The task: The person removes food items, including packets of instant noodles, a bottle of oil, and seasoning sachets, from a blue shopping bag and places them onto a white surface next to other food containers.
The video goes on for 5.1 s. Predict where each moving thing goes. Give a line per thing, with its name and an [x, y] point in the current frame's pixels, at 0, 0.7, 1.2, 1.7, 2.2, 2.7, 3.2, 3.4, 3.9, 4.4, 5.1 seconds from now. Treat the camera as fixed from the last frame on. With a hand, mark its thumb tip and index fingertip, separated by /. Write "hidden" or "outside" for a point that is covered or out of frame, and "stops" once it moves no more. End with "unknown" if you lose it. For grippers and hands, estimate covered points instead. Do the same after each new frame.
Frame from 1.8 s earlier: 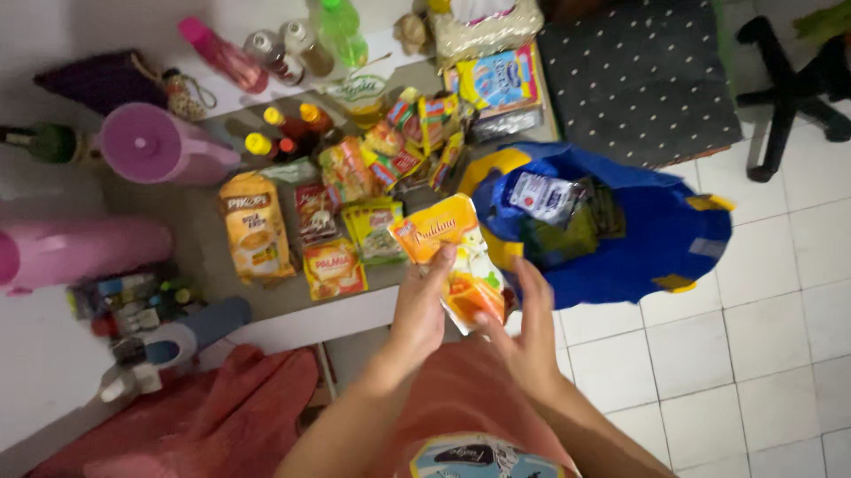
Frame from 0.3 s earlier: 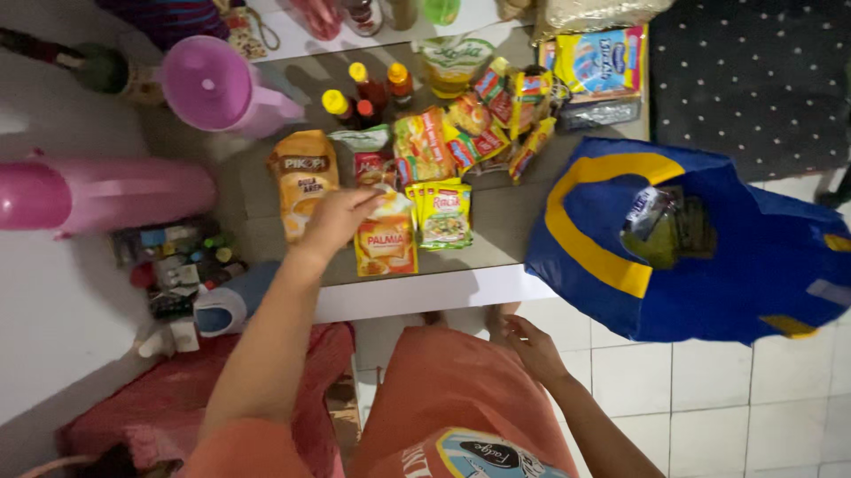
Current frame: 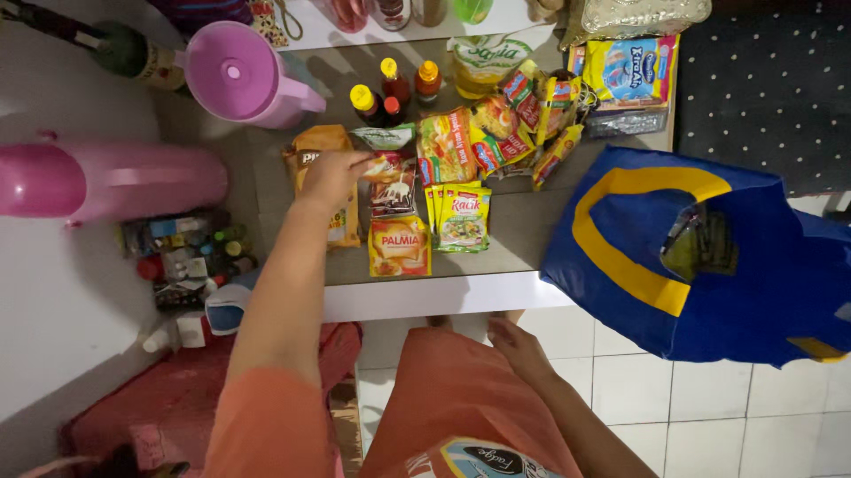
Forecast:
orange pudding mix packet: [383, 163] [355, 149] stops
white and purple Refina salt packet: [681, 228] [681, 228] [640, 202] [639, 219] [741, 271] [675, 369] [397, 276] [369, 271] [353, 271] [363, 270] [363, 270]
blue shopping bag with yellow handles: [698, 259] [698, 259] [698, 259] [698, 259] [725, 256] [696, 258] stops
left hand: [370, 167]/[368, 159] [415, 182]/[395, 156] [619, 224]/[616, 184] [617, 248]/[618, 213] [747, 289]/[771, 242] [627, 406]/[620, 340] [389, 299]/[380, 281] [359, 290]/[356, 278] [347, 279]/[329, 280] [500, 253]/[484, 222] [811, 264]/[841, 250]
right hand: [492, 337]/[492, 320] [610, 388]/[589, 380] [666, 227]/[664, 224] [652, 203]/[653, 201] [772, 275]/[771, 269] [814, 400]/[830, 307] [400, 297]/[406, 275] [372, 292]/[378, 270] [374, 307]/[375, 282] [718, 314]/[694, 310] [602, 253]/[596, 240]

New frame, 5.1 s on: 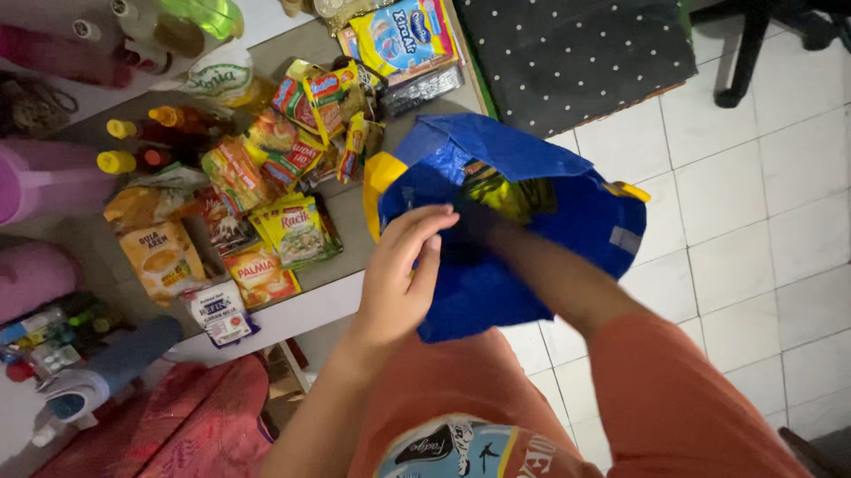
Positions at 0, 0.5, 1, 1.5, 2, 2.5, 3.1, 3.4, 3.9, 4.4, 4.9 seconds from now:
small red-capped sauce bottle: hidden hidden [481, 260] [165, 266] [145, 144] [176, 134] [178, 150] stops
left hand: [436, 238]/[451, 218] [412, 234]/[419, 211] [424, 301]/[402, 239] [174, 282]/[148, 246] [51, 292]/[42, 267] [90, 319]/[91, 296] [260, 265]/[263, 237] [406, 289]/[417, 264] [394, 277]/[400, 254] [397, 274]/[399, 247] [314, 325]/[314, 297]
right hand: [438, 225]/[434, 213] [416, 242]/[404, 226] [448, 277]/[456, 231] [141, 299]/[132, 243] [147, 159]/[135, 135] [185, 141]/[167, 129] [411, 230]/[410, 226] [488, 222]/[495, 218] [432, 209]/[438, 201] [459, 211]/[467, 197] [326, 326]/[319, 248]

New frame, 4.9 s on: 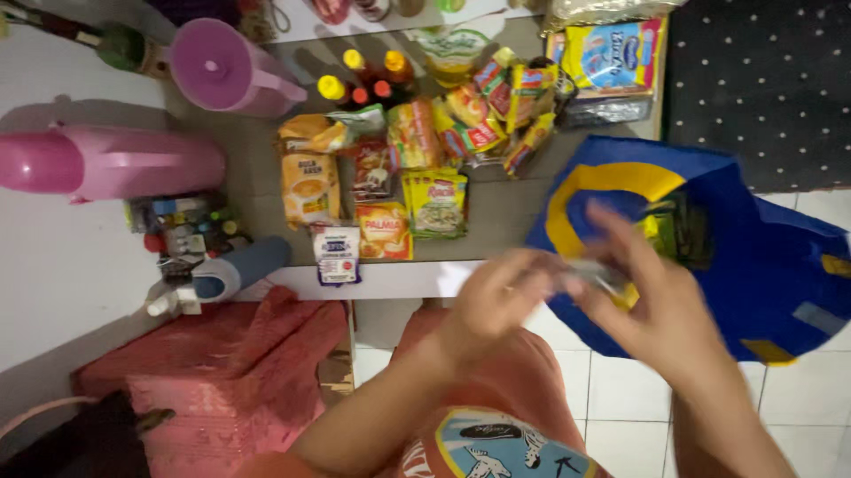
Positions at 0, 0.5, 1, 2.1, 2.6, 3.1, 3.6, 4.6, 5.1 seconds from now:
slim dark Sovos packet: [589, 275] [395, 210] [402, 218] stops
bunch of yellow and green seasoning sachets: [673, 230] [673, 230] [673, 230] hidden hidden [622, 249] [627, 250] [598, 232] [736, 271]
blue shopping bag with yellow handles: [691, 252] [691, 252] [691, 252] [674, 278] [700, 262] [717, 273] [720, 268] [701, 262] [707, 249]
left hand: [539, 281]/[546, 257] [398, 225]/[393, 220] [384, 204]/[387, 202] [490, 263]/[490, 250] [783, 335]/[810, 287] [641, 210]/[643, 194] [645, 205]/[664, 184] [662, 231]/[691, 193] [654, 229]/[669, 191]
right hand: [578, 285]/[600, 212] [432, 255]/[436, 242] [468, 291]/[462, 273] [619, 217]/[643, 184] [623, 214]/[639, 186] [627, 238]/[642, 217] [638, 222]/[670, 203] [576, 243]/[577, 225] [728, 263]/[741, 242]

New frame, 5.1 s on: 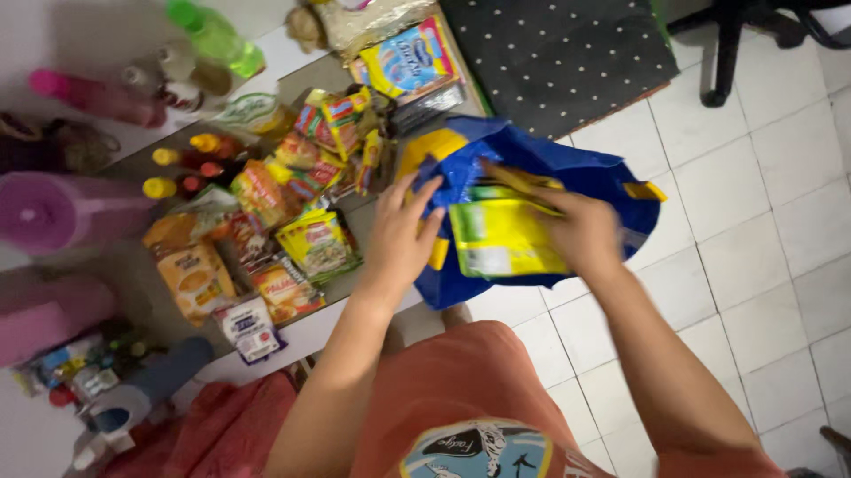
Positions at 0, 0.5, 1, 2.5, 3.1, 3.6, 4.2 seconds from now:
bunch of yellow and green seasoning sachets: [509, 228] [304, 398] [264, 392] [373, 229] [360, 229] [371, 222] [371, 222]
blue shopping bag with yellow handles: [525, 206] [527, 190] [527, 190] [527, 190] [527, 190] [573, 156] [614, 218]
left hand: [441, 216]/[435, 180] [274, 384]/[322, 314] [258, 341]/[308, 323] [380, 255]/[345, 229] [372, 248]/[321, 225] [442, 227]/[416, 195] [598, 240]/[578, 180]
right hand: [534, 215]/[536, 192] [357, 375]/[359, 351] [271, 424]/[270, 287] [385, 234]/[386, 219] [391, 237]/[402, 195] [657, 266]/[650, 254] [749, 275]/[756, 250]

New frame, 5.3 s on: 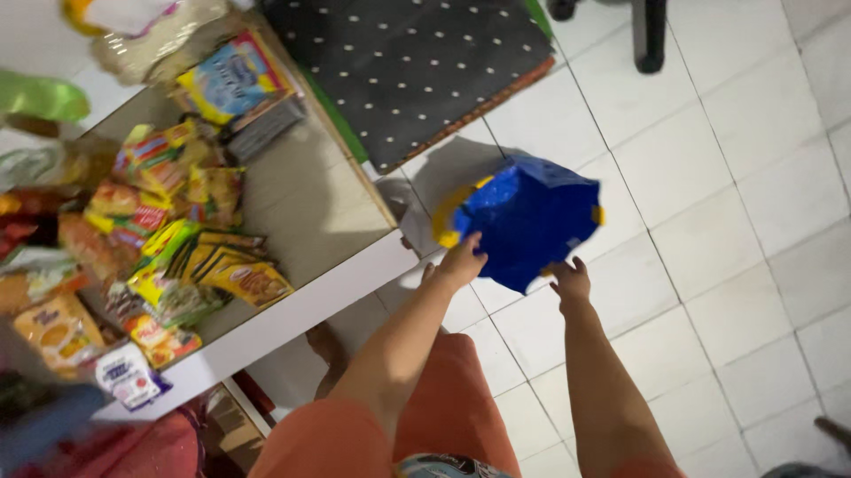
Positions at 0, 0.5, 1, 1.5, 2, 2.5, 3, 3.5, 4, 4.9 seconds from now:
bunch of yellow and green seasoning sachets: [229, 264] [229, 264] [247, 254] [232, 262] [232, 262] [232, 262] [233, 264] [220, 279] [232, 306] [235, 304]
left hand: [485, 256]/[478, 232] [333, 309]/[331, 293] [261, 346]/[260, 330] [262, 318]/[253, 304] [275, 282]/[274, 277] [267, 310]/[255, 285] [264, 326]/[261, 313] [266, 318]/[262, 305] [248, 304]/[265, 292] [263, 304]/[237, 291]
right hand: [554, 263]/[570, 253] [455, 281]/[456, 269] [298, 261]/[310, 237] [290, 281]/[293, 272] [289, 273]/[297, 271] [304, 265]/[313, 265] [276, 275]/[297, 240] [273, 269]/[283, 258] [279, 290]/[279, 273] [291, 287]/[279, 268]

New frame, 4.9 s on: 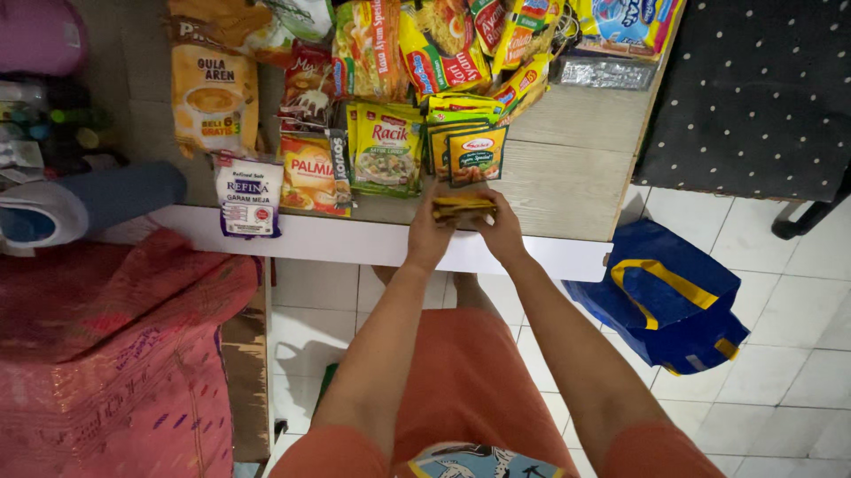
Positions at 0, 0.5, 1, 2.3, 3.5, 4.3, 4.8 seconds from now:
bunch of yellow and green seasoning sachets: [464, 208] [457, 199] [461, 194] [488, 237] outside outside outside
left hand: [454, 220]/[442, 190] [440, 214]/[438, 195] [448, 214]/[444, 195] [462, 235]/[458, 216] outside/[521, 458] outside outside
right hand: [473, 219]/[481, 195] [484, 176]/[500, 156] [486, 194]/[480, 170] [478, 251]/[499, 213] outside outside outside

